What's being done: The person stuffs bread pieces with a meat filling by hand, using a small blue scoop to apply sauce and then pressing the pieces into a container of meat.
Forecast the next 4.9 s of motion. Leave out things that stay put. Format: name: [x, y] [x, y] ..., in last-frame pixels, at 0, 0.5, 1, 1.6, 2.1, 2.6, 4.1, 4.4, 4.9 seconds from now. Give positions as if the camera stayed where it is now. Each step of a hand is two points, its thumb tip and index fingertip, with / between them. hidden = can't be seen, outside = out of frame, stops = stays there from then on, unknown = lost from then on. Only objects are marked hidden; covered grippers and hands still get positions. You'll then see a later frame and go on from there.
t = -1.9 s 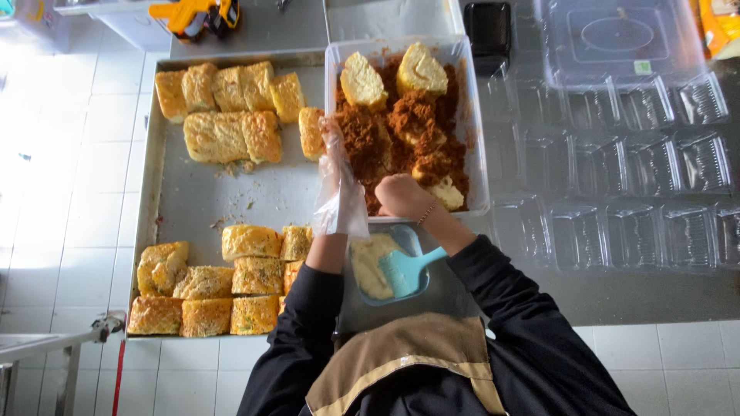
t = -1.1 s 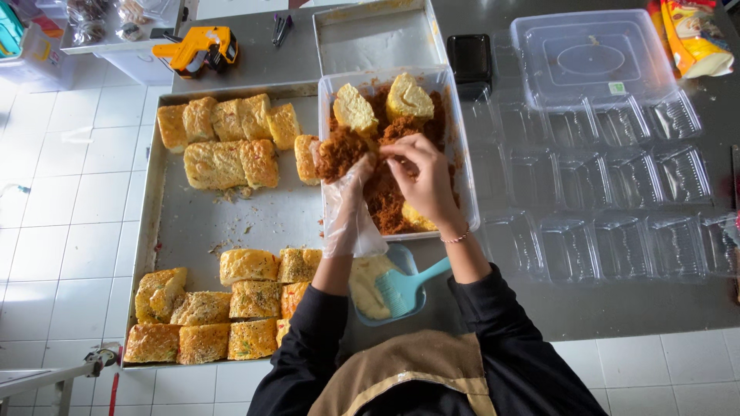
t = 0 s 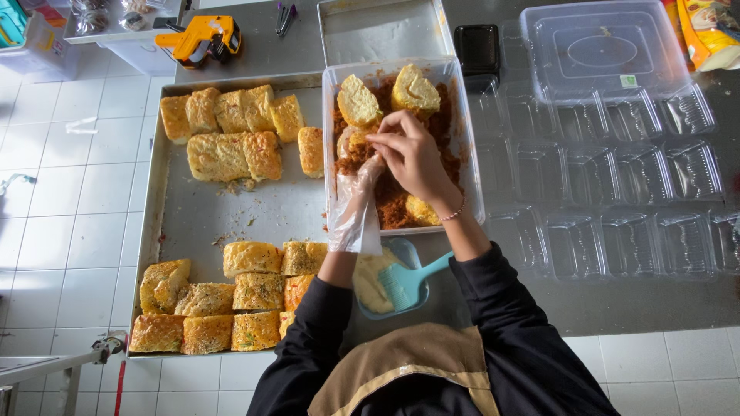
bread piece coated in meat floss: [356, 150] [357, 153] [356, 153] [356, 151] [355, 152] [357, 152] [355, 150] [355, 153] [384, 122]
left hand: [377, 158]/[393, 152] [341, 159]/[332, 140] [345, 153]/[365, 151] [344, 160]/[342, 144] [352, 156]/[366, 148] [352, 161]/[350, 146] [356, 160]/[351, 140] [337, 148]/[348, 137] [346, 146]/[348, 131]
right hand: [372, 145]/[369, 138] [366, 172]/[374, 146] [365, 160]/[371, 154] [375, 149]/[384, 144] [370, 147]/[371, 141] [378, 165]/[382, 154] [374, 178]/[375, 167] [368, 163]/[368, 141] [395, 132]/[391, 107]

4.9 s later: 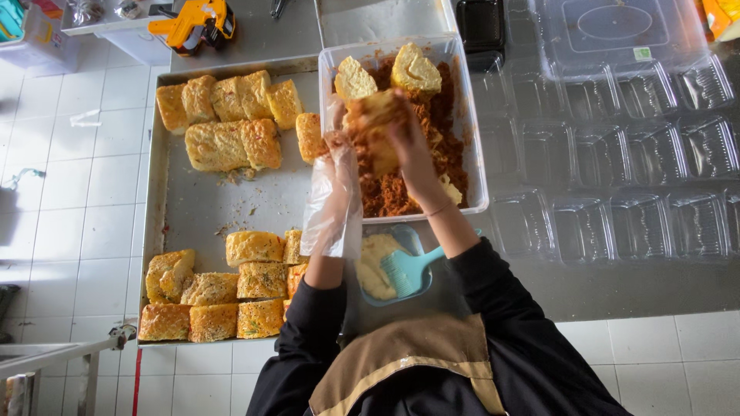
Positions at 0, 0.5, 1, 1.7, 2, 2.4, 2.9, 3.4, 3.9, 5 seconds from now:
bread piece coated in meat floss: [377, 113] [367, 143] [334, 122] [336, 115] [350, 106] [362, 99] [366, 101] [342, 115] [352, 114] [353, 110]
left hand: [337, 141]/[341, 123] [362, 152]/[352, 128] [284, 129]/[302, 100] [333, 112]/[313, 97] [337, 107]/[364, 109] [349, 106]/[368, 101] [353, 110]/[349, 99] [321, 112]/[320, 100] [333, 117]/[334, 105] [333, 120]/[338, 102]
right hand: [388, 124]/[383, 97] [371, 148]/[376, 125] [370, 186]/[377, 169] [390, 120]/[381, 105] [362, 128]/[356, 112] [377, 96]/[377, 84] [362, 121]/[368, 102] [383, 103]/[392, 99] [362, 98]/[363, 85] [381, 117]/[376, 113]

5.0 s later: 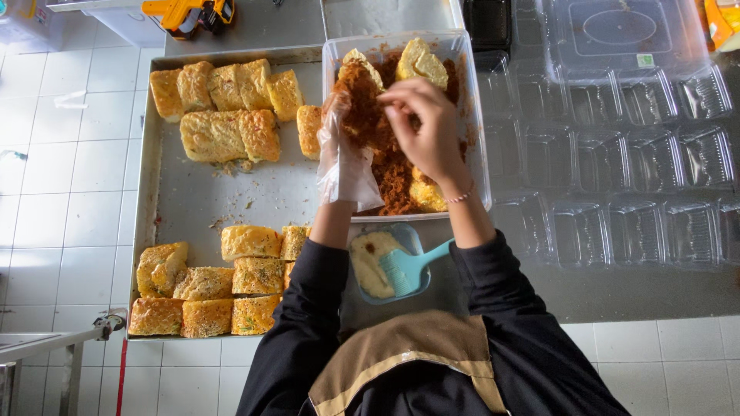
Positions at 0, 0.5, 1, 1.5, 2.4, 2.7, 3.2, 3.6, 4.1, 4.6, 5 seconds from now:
bread piece coated in meat floss: [358, 102] [348, 95] [352, 101] [365, 106] [361, 108] [361, 111] [349, 110] [344, 111] [352, 115] [358, 116] [341, 113]
left hand: [339, 111]/[343, 93] [336, 98]/[338, 86] [331, 102]/[330, 90] [358, 113]/[368, 98] [354, 113]/[362, 105] [359, 112]/[366, 102] [330, 107]/[335, 91] [337, 106]/[347, 98] [348, 108]/[349, 96] [356, 110]/[359, 95] [329, 101]/[338, 88]
right hand: [388, 109]/[384, 105] [335, 201]/[332, 169] [388, 159]/[383, 161] [367, 99]/[377, 88] [380, 88]/[381, 70] [376, 82]/[372, 79] [370, 125]/[376, 116] [359, 115]/[366, 113] [364, 95]/[362, 82] [366, 105]/[357, 92] [385, 186]/[378, 186]

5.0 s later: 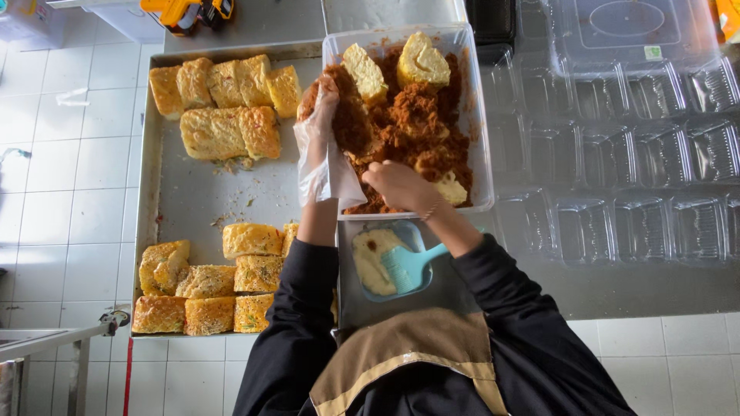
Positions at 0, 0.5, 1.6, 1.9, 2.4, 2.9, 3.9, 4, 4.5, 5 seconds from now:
bread piece coated in meat floss: [342, 110] [345, 112] [352, 114] [360, 96] [386, 108] [358, 124] [339, 111] [352, 108] [365, 113] [364, 113]
left hand: [330, 98]/[338, 85] [328, 107]/[334, 92] [343, 107]/[357, 99] [348, 112]/[359, 99] [347, 105]/[337, 87] [336, 110]/[343, 102] [317, 113]/[315, 88] [329, 113]/[324, 85] [349, 103]/[356, 91] [336, 116]/[344, 96]
right hand: [386, 183]/[379, 184] [376, 130]/[381, 127] [374, 134]/[374, 108] [360, 121]/[386, 71] [409, 101]/[400, 102] [381, 106]/[385, 103] [392, 150]/[407, 154] [394, 124]/[405, 121] [370, 101]/[371, 96] [391, 101]/[393, 92]

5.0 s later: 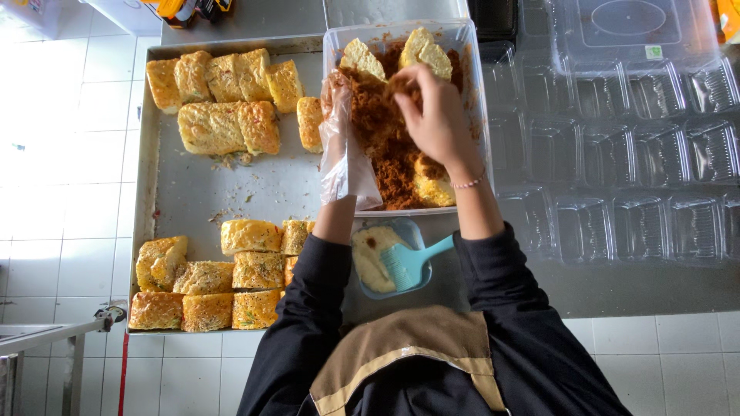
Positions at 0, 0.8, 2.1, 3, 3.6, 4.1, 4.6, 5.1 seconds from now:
bread piece coated in meat floss: [365, 106] [363, 108] [355, 110] [362, 114] [349, 114] [342, 121] [349, 120] [353, 115]
left hand: [337, 108]/[345, 88] [353, 103]/[367, 95] [351, 110]/[352, 94] [351, 103]/[360, 92] [338, 99]/[352, 90] [332, 110]/[342, 100] [340, 111]/[344, 98] [352, 105]/[354, 94]
right hand: [393, 94]/[395, 85] [364, 107]/[363, 99] [376, 96]/[379, 92] [367, 104]/[366, 94] [371, 113]/[372, 95] [363, 145]/[366, 132] [362, 86]/[371, 83] [356, 78]/[357, 71]

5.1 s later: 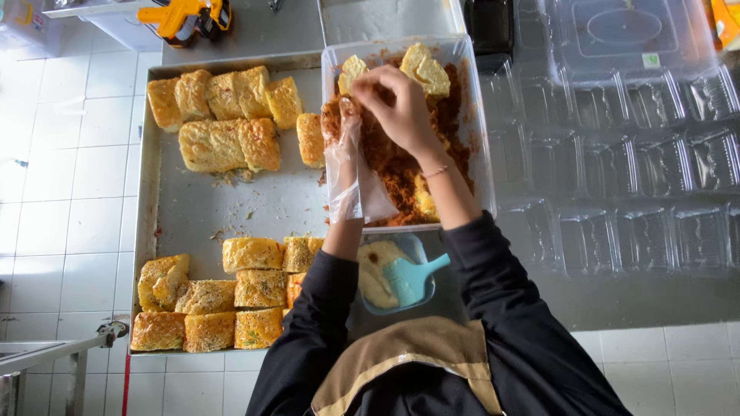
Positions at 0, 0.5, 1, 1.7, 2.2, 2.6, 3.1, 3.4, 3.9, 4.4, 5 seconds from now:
bread piece coated in meat floss: [353, 127] [350, 121] [342, 130] [371, 121] [381, 131] [398, 122] [385, 115] [373, 119] [370, 129] [368, 130] [340, 132]
left hand: [351, 117]/[353, 106] [348, 119]/[353, 112] [323, 134]/[341, 107] [359, 113]/[340, 86] [373, 100]/[336, 62] [354, 110]/[329, 80] [358, 128]/[366, 110] [340, 123]/[365, 99] [340, 119]/[367, 105] [344, 121]/[372, 106] [308, 122]/[331, 106]
right hand: [354, 93]/[355, 86] [358, 105]/[361, 97] [333, 142]/[329, 94] [386, 102]/[378, 91] [394, 115]/[380, 110] [406, 115]/[409, 100] [408, 109]/[418, 62] [408, 98]/[405, 67] [378, 129]/[394, 96] [364, 139]/[373, 130] [381, 187]/[384, 190]

